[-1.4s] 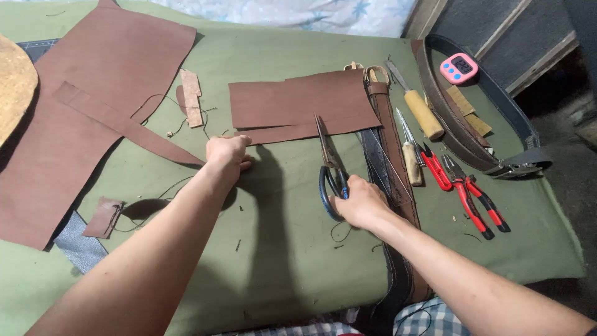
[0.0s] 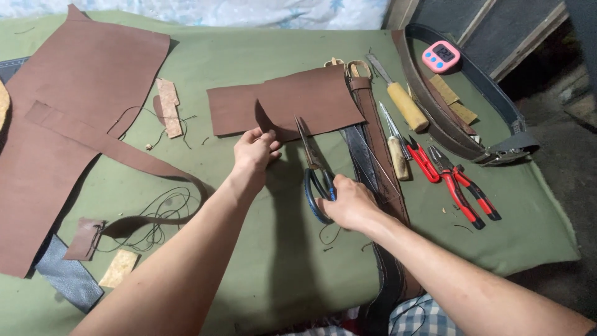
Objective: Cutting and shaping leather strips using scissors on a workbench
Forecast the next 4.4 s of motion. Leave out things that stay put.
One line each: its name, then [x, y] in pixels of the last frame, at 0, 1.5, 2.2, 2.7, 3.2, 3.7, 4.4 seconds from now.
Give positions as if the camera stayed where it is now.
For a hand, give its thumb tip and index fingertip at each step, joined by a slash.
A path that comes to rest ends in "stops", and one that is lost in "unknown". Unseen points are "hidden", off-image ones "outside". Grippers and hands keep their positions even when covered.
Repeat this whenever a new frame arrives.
blue-handled scissors: [313, 168] [317, 187] [303, 179] [298, 165] [294, 159] stops
short brown leather strip: [267, 125] [257, 138] [251, 136] [247, 135] stops
right hand: [314, 204]/[330, 203] [296, 201]/[305, 225] [299, 169]/[296, 216] [294, 159]/[294, 204] [288, 157]/[293, 200] [276, 158]/[295, 194] [282, 154]/[288, 193]

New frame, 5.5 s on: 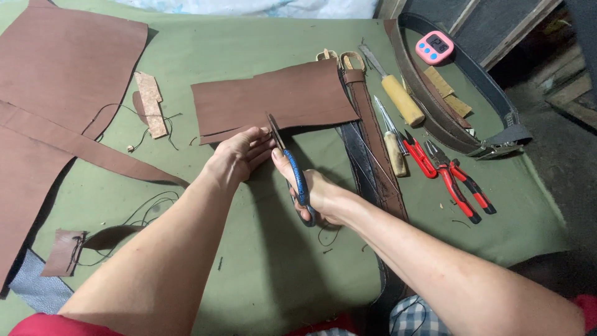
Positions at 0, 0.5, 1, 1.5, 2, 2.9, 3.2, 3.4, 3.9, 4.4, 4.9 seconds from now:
right hand: [278, 168]/[288, 195] [276, 167]/[288, 195] [274, 158]/[285, 188] [275, 167]/[284, 196] [271, 155]/[281, 189] [269, 155]/[280, 188] [266, 160]/[278, 187] [262, 152]/[279, 194] [270, 148]/[277, 190] [273, 156]/[279, 187] [271, 146]/[278, 188]

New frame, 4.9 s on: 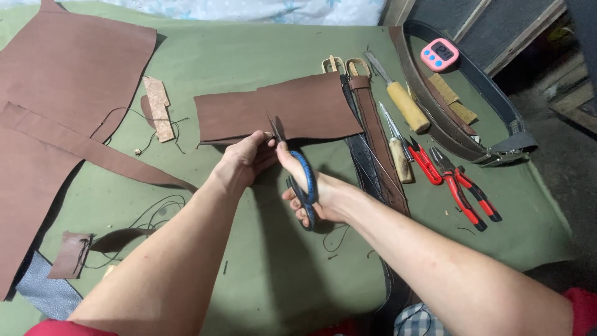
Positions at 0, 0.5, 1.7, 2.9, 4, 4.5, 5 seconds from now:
blue-handled scissors: [290, 156] [288, 162] [288, 162] [286, 160] [286, 163] [288, 162] [296, 176]
rectangular brown leather piece: [277, 112] [276, 113] [277, 113] [277, 114] [277, 115] [278, 113] [279, 125]
short brown leather strip: [234, 141] [234, 141] [234, 141] [234, 142] [233, 143] [232, 143] [201, 135]
left hand: [271, 135]/[271, 137] [273, 135]/[271, 137] [272, 133]/[272, 136] [271, 137]/[269, 139] [267, 140]/[267, 140] [276, 139]/[265, 147] [251, 120]/[252, 101]
right hand: [278, 152]/[285, 193] [279, 168]/[286, 196] [278, 174]/[288, 203] [277, 170]/[282, 198] [275, 175]/[290, 202] [279, 171]/[286, 197] [287, 160]/[292, 214]

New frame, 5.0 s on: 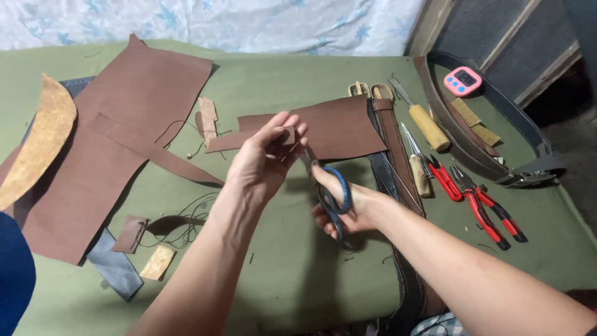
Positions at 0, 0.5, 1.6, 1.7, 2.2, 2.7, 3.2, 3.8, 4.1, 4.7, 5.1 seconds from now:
blue-handled scissors: [320, 181] [441, 178] stops
short brown leather strip: [244, 140] [266, 188] [348, 147] [342, 143] [321, 122] [288, 175] [284, 208] stops
left hand: [285, 129]/[287, 115] [295, 201]/[299, 193] [364, 186]/[372, 202] [356, 185]/[364, 199] [272, 132]/[281, 148] [278, 169]/[288, 182] [281, 206]/[283, 219] [289, 215]/[291, 219] [289, 215]/[289, 219] stops
right hand: [313, 166]/[314, 215] [422, 184]/[427, 218] [332, 136]/[310, 152] [335, 121]/[316, 136] [349, 103]/[356, 113] [329, 169]/[331, 174] [334, 242]/[361, 209] [336, 243]/[362, 209] [416, 190]/[420, 188] [402, 190]/[409, 199] [381, 193]/[406, 186]

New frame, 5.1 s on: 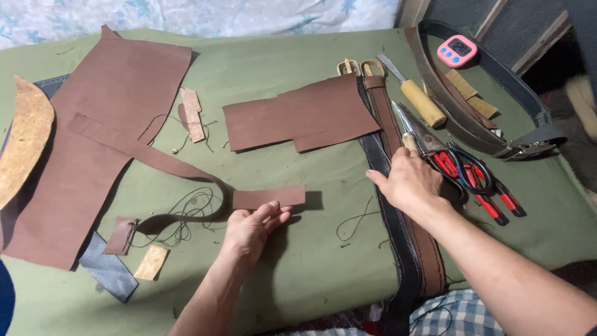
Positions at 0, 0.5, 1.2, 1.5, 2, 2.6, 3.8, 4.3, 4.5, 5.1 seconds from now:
short brown leather strip: [269, 197] [269, 197] [269, 198] [270, 196] [271, 196] [318, 194] [316, 187] [326, 184] [330, 175] [297, 87]
black belt with gold buckle: [389, 201] [389, 201] [382, 183] [387, 196] [386, 177] stops
clear plastic ruler: hidden hidden hidden [358, 160] [355, 147] stops
left hand: [277, 202]/[276, 209] [276, 203]/[275, 209] [275, 202]/[277, 211] [276, 201]/[279, 210] [277, 199]/[278, 208] [264, 143]/[238, 136] [287, 183]/[288, 177] [284, 207]/[286, 195] [286, 203]/[286, 193] [316, 109]/[319, 120]
right hand: [371, 172]/[397, 163] [371, 173]/[402, 154] [368, 154]/[383, 158] [356, 162]/[374, 162] [316, 162]/[325, 162] [330, 205]/[333, 208] [332, 199]/[335, 203] [338, 202]/[343, 205] [345, 182]/[344, 189] [322, 121]/[322, 127]

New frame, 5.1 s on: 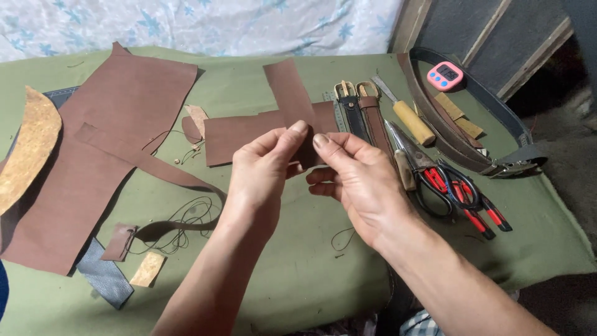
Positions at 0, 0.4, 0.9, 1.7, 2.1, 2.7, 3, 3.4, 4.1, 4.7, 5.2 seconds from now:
short brown leather strip: [293, 107] [287, 118] [308, 138] [368, 137] [351, 169] [350, 176] [350, 178] [349, 180] [357, 84] [328, 82] [315, 63]
long brown leather strip: [188, 180] [188, 180] [188, 180] [188, 180] [186, 180] [185, 172] [189, 170] [207, 162] [322, 202] [316, 191] [297, 197]
left hand: [310, 127]/[312, 138] [282, 122]/[290, 126] [305, 130]/[301, 130] [236, 165]/[230, 159] [181, 166]/[166, 176] [182, 164]/[168, 167] [182, 167]/[162, 168] [198, 146]/[187, 133] [315, 240]/[344, 195] [284, 71]/[295, 83] [287, 84]/[287, 89]
right hand: [315, 139]/[315, 144] [306, 152]/[309, 159] [319, 118]/[320, 131] [364, 123]/[357, 131] [348, 159]/[345, 164] [346, 173]/[339, 173] [344, 176]/[335, 178] [340, 181]/[336, 180] [333, 98]/[338, 86] [310, 122]/[314, 103] [313, 62]/[328, 29]

